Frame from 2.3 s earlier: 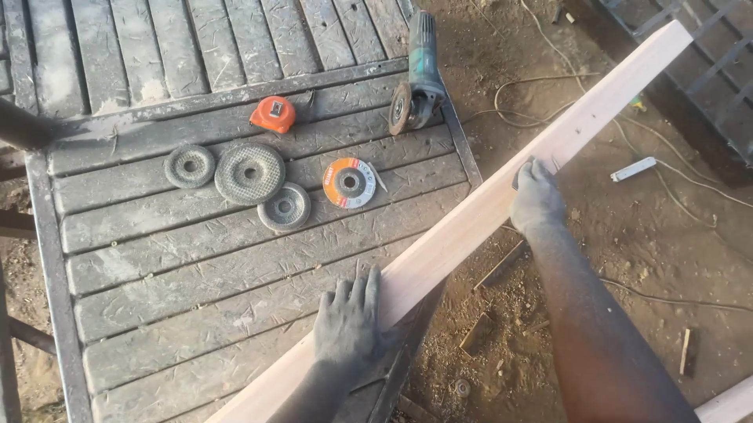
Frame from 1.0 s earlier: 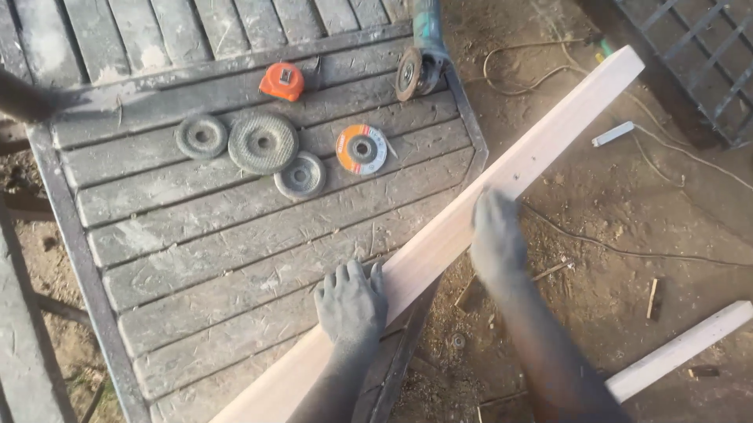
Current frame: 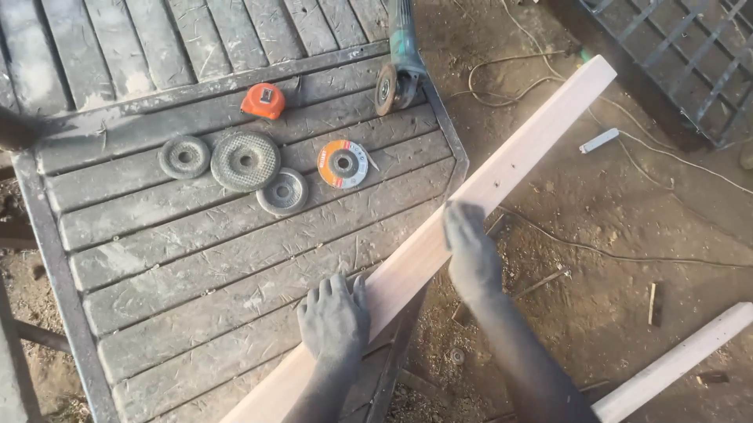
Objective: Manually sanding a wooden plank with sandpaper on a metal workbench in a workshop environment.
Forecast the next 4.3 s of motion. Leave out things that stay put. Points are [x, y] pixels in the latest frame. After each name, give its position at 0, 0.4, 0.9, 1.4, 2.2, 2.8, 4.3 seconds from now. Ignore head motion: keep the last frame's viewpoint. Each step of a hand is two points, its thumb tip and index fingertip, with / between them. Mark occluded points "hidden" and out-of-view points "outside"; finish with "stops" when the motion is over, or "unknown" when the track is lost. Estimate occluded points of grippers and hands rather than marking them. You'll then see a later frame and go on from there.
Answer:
long pale wooden plank: [371, 303] [380, 296] [332, 357] [390, 298] [415, 272] [414, 275] [465, 225]
dark sandpaper piece: [462, 220] [497, 184] [402, 298] [495, 213] [502, 199] [507, 198] [585, 128]
left hand: [360, 278]/[344, 286] [409, 323]/[373, 275] [325, 387]/[301, 360] [417, 231]/[404, 247] [420, 226]/[403, 246] [419, 227]/[403, 245] [403, 241]/[398, 249]
right hand: [465, 240]/[448, 206] [486, 205]/[487, 168] [391, 314]/[380, 289] [497, 235]/[478, 210] [498, 218]/[482, 192] [489, 213]/[489, 200] [577, 133]/[580, 119]

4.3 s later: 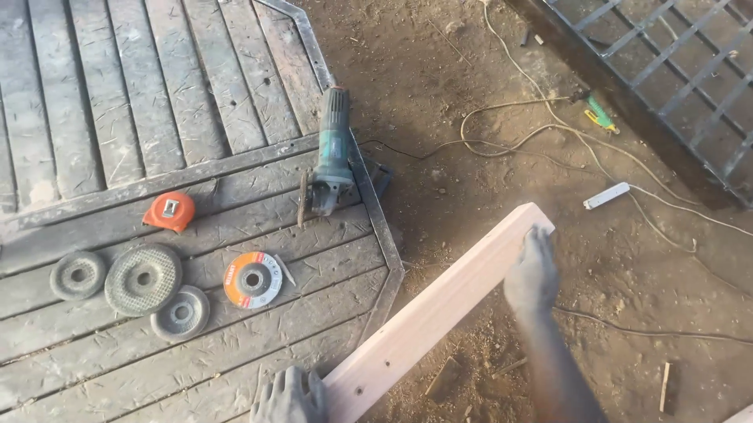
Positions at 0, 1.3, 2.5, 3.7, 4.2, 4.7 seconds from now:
long pale wooden plank: [388, 352] [385, 357] outside outside outside outside
dark sandpaper piece: [538, 241] [482, 271] outside outside outside outside
left hand: [311, 374]/[304, 383] [310, 377]/[299, 388] outside outside outside outside
right hand: [526, 247]/[534, 227] [471, 278]/[475, 257] outside outside outside outside

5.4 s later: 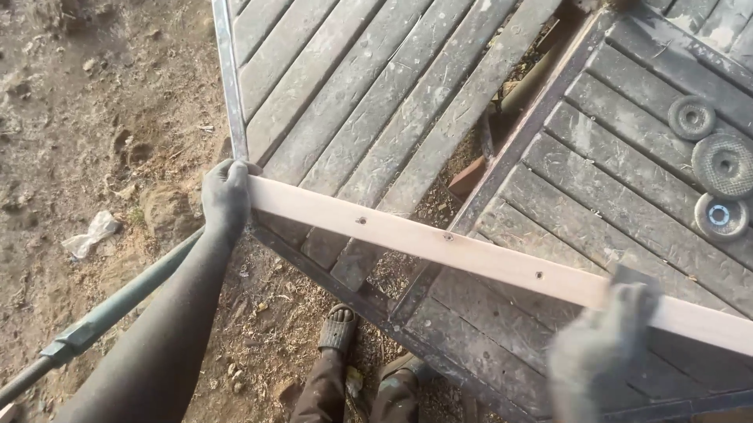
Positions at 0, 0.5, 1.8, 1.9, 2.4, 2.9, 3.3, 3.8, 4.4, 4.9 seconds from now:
long pale wooden plank: [553, 278] [584, 285] [481, 263] [487, 259] [485, 262] [471, 260] [446, 254] [553, 280] [627, 296] [620, 294]
dark sandpaper piece: [633, 289] [620, 289] [458, 230] [420, 212] [417, 237] [270, 192] [276, 205] [472, 247] [527, 256] [539, 277]
left hand: [239, 170]/[260, 175] [223, 163]/[257, 171] [211, 166]/[248, 167] [212, 167]/[250, 164] [220, 173]/[234, 165] [219, 175]/[244, 170] [197, 163]/[243, 172] [357, 190]/[347, 172] [473, 205]/[458, 205] [475, 212]/[452, 218]
right hand: [608, 299]/[626, 289] [597, 296]/[607, 282] [435, 247]/[448, 226] [404, 235]/[405, 209] [398, 262]/[405, 239] [266, 227]/[260, 201] [269, 233]/[267, 212] [460, 246]/[464, 220] [506, 276]/[512, 255] [516, 302]/[527, 280]

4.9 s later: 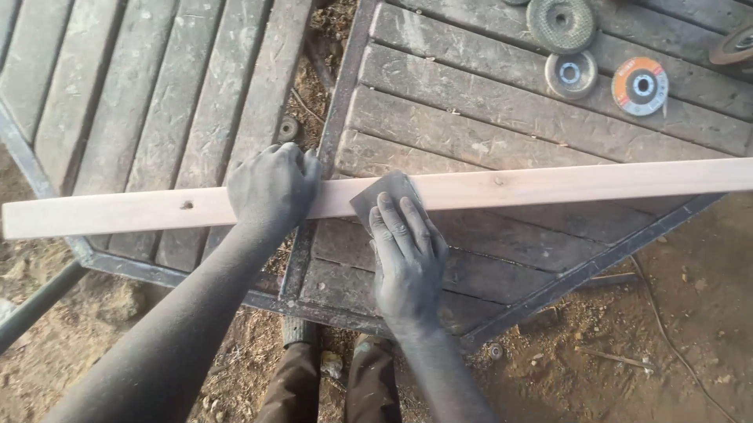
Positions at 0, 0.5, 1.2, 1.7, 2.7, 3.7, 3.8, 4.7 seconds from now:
long pale wooden plank: [482, 189] [478, 190] [472, 184] [462, 189] [462, 190] [467, 185] [460, 186] [462, 190]
dark sandpaper piece: [386, 201] [403, 201] [429, 194] [531, 200] [495, 195] [408, 221] [487, 202] [385, 215]
left hand: [311, 157]/[297, 172] [323, 160]/[302, 173] [340, 216]/[326, 179] [336, 221]/[332, 181] [356, 226]/[325, 185] [343, 218]/[322, 184] [339, 221]/[319, 187] [342, 227]/[326, 188]
right hand: [372, 236]/[374, 209] [384, 250]/[376, 192] [431, 225]/[411, 171] [537, 208]/[551, 198] [491, 225]/[502, 172] [432, 237]/[400, 196] [499, 228]/[479, 183] [388, 220]/[368, 186]

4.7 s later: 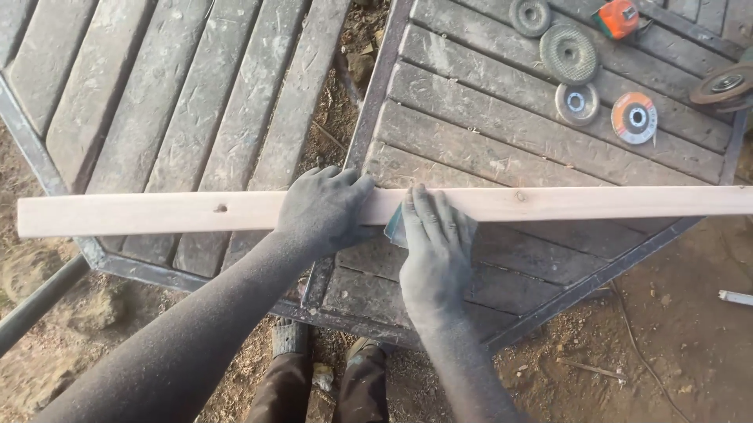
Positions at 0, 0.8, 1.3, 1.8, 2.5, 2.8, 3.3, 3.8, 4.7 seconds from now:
long pale wooden plank: [494, 204] [487, 202] [483, 199] [491, 201] [487, 200] [490, 202] [499, 202] [509, 202] [550, 201]
dark sandpaper piece: [418, 226] [472, 212] [520, 205] [495, 204] [476, 204] [420, 220] [457, 207] [663, 204] [636, 199]
left hand: [374, 236]/[361, 197] [378, 234]/[359, 192] [368, 233]/[356, 194] [372, 234]/[357, 193] [374, 235]/[357, 196] [374, 235]/[359, 194] [372, 237]/[363, 191] [403, 231]/[382, 191] [494, 226]/[492, 192]
right hand: [420, 230]/[404, 197] [421, 215]/[432, 187] [487, 212]/[483, 192] [465, 211]/[455, 197] [442, 220]/[432, 206] [388, 237]/[375, 219] [405, 217]/[417, 192] [601, 208]/[641, 182] [625, 216]/[638, 172]

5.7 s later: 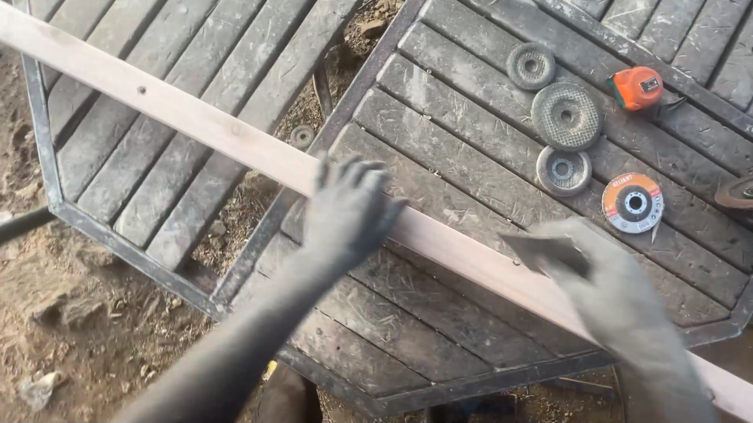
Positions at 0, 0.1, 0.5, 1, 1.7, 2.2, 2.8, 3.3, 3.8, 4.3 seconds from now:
long pale wooden plank: [365, 206] [389, 217] [480, 259] [495, 273] [607, 328] [626, 332] [632, 338] [627, 333] [631, 336] [632, 335]
dark sandpaper piece: [545, 253] [611, 279] [739, 367] [734, 374] outside outside outside outside outside outside
left hand: [409, 200]/[391, 178] [479, 217]/[456, 201] [514, 210]/[494, 229] [554, 233]/[514, 226] [605, 300]/[549, 330] [617, 308]/[555, 324] [617, 315]/[557, 331] [617, 301]/[556, 329] [618, 301]/[554, 327] [613, 307]/[559, 317]
right hand: [538, 265]/[525, 236] [618, 289]/[602, 264] outside [736, 372]/[737, 339] outside outside outside outside/[751, 371] outside outside

